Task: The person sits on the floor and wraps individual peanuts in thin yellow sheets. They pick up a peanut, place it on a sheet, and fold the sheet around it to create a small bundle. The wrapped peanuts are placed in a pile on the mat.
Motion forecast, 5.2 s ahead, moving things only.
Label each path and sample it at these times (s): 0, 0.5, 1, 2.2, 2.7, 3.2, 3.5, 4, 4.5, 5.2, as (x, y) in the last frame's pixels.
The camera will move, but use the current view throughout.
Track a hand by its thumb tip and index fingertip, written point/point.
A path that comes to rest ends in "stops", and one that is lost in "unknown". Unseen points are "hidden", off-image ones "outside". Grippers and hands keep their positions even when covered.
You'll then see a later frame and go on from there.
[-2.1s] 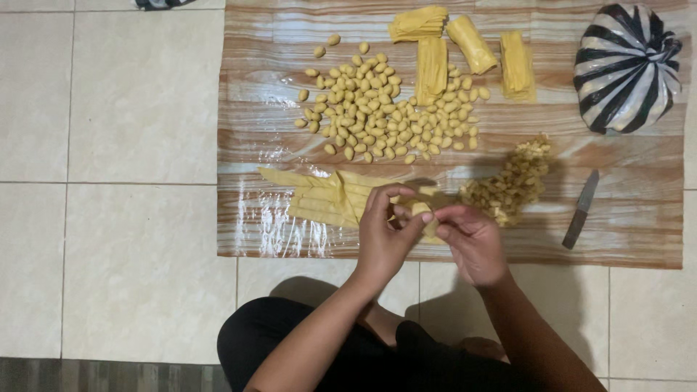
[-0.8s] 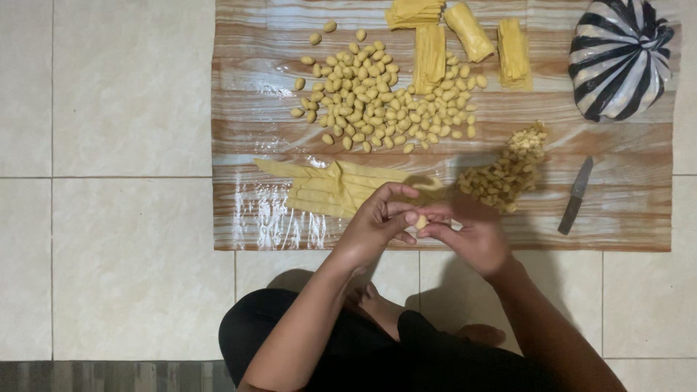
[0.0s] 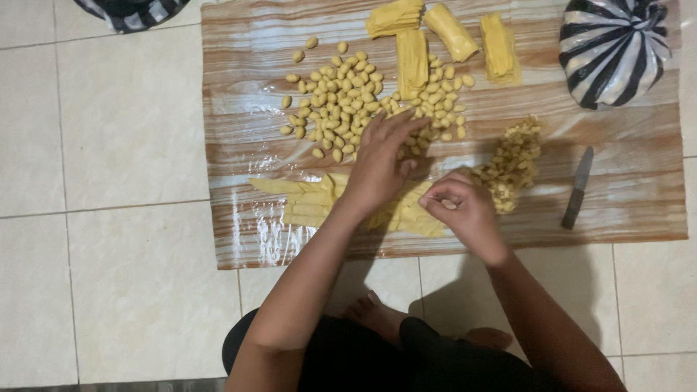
yellow dough wrapper: hidden (411, 221) (413, 209) (437, 185) (442, 240) (502, 227) (504, 215) (443, 201) hidden hidden
left hand: (410, 171)/(420, 140) (414, 226)/(416, 218) (418, 219)/(415, 215) (442, 200)/(433, 180) (445, 224)/(435, 199) (514, 252)/(506, 221) (504, 217)/(482, 185) (452, 200)/(444, 195) (397, 136)/(396, 127) (428, 215)/(423, 214)
right hand: (422, 205)/(427, 201) (498, 138)/(500, 138) (484, 135)/(487, 137) (438, 192)/(448, 171) (458, 243)/(450, 216) (508, 234)/(514, 201) (491, 231)/(502, 202) (449, 204)/(448, 201) (432, 183)/(441, 181) (513, 115)/(513, 114)

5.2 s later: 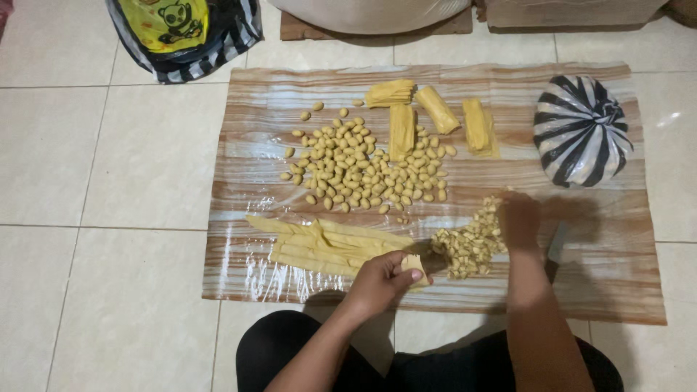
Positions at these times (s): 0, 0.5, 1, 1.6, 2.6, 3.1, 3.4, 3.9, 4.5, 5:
yellow dough wrapper: (414, 268) (430, 243) (426, 249) (417, 241) hidden hidden hidden hidden hidden hidden
yellow dough wrapper: hidden hidden hidden hidden hidden (419, 248) (415, 238) (420, 240) (413, 229) (417, 240)
left hand: (420, 272)/(416, 273) (437, 258)/(434, 238) (425, 248)/(429, 239) (414, 250)/(418, 242) (410, 254)/(403, 249) (422, 259)/(409, 257) (416, 244)/(399, 245) (425, 254)/(412, 239) (414, 236)/(416, 231) (415, 243)/(412, 236)
right hand: (504, 197)/(504, 196) (440, 234)/(440, 226) (422, 255)/(427, 236) (420, 248)/(423, 241) (411, 261)/(412, 258) (456, 218)/(455, 212) (502, 207)/(504, 208) (463, 211)/(464, 210) (413, 240)/(418, 218) (419, 245)/(421, 236)

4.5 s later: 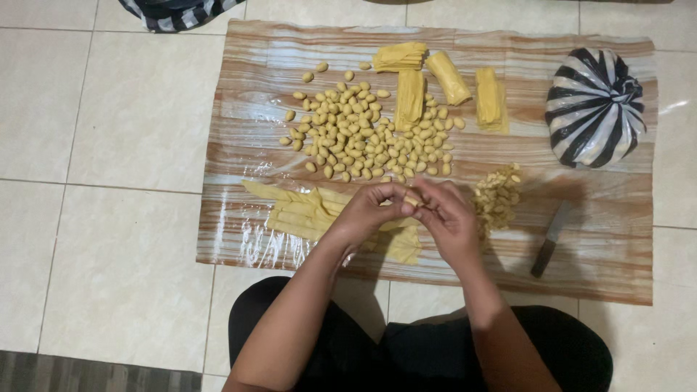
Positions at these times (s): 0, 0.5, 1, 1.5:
left hand: (414, 207)/(416, 202) (414, 214)/(411, 206) (412, 197)/(410, 184) (411, 204)/(411, 202)
right hand: (412, 211)/(419, 189) (417, 216)/(420, 207) (418, 213)/(417, 186) (413, 212)/(415, 207)

